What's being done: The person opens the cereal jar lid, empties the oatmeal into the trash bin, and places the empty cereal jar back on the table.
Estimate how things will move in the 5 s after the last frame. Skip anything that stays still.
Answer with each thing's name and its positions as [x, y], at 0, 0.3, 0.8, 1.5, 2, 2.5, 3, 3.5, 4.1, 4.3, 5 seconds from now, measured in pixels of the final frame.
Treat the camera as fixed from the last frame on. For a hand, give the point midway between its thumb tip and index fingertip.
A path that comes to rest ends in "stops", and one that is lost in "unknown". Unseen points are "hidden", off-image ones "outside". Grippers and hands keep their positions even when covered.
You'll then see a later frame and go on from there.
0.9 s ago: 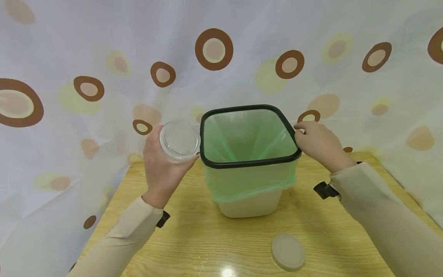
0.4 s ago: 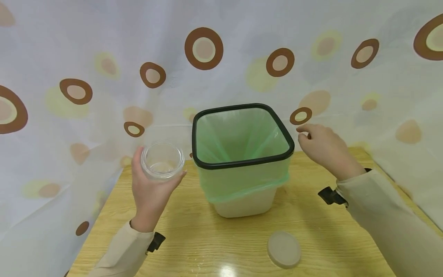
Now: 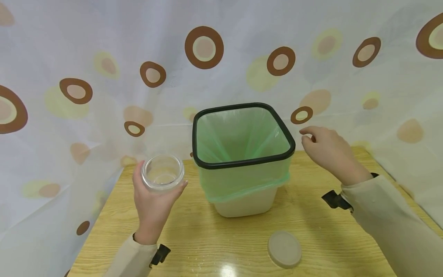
clear empty cereal jar: [163, 175] [168, 181] [177, 193] [184, 205] [188, 210] [192, 213] [194, 215] [197, 218] [198, 221] [199, 222] [203, 226]
left hand: [174, 171] [178, 177] [186, 188] [192, 200] [196, 206] [199, 208] [202, 210] [205, 212] [206, 215] [207, 217] [211, 222]
right hand: [303, 133] [305, 136] [303, 141] [305, 147] [306, 151] [307, 155] [305, 160] [305, 164] [306, 169] [307, 171] [308, 175]

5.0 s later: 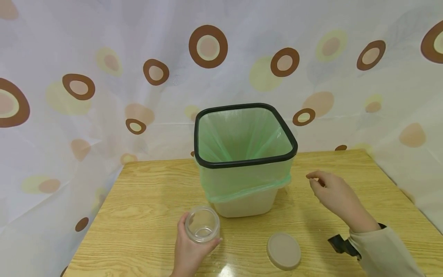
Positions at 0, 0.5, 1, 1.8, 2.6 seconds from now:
clear empty cereal jar: [203, 226] [206, 230] stops
left hand: [210, 222] [214, 226] [217, 228] [216, 228] [214, 229]
right hand: [309, 177] [308, 182] [306, 188] [302, 198] [301, 203]

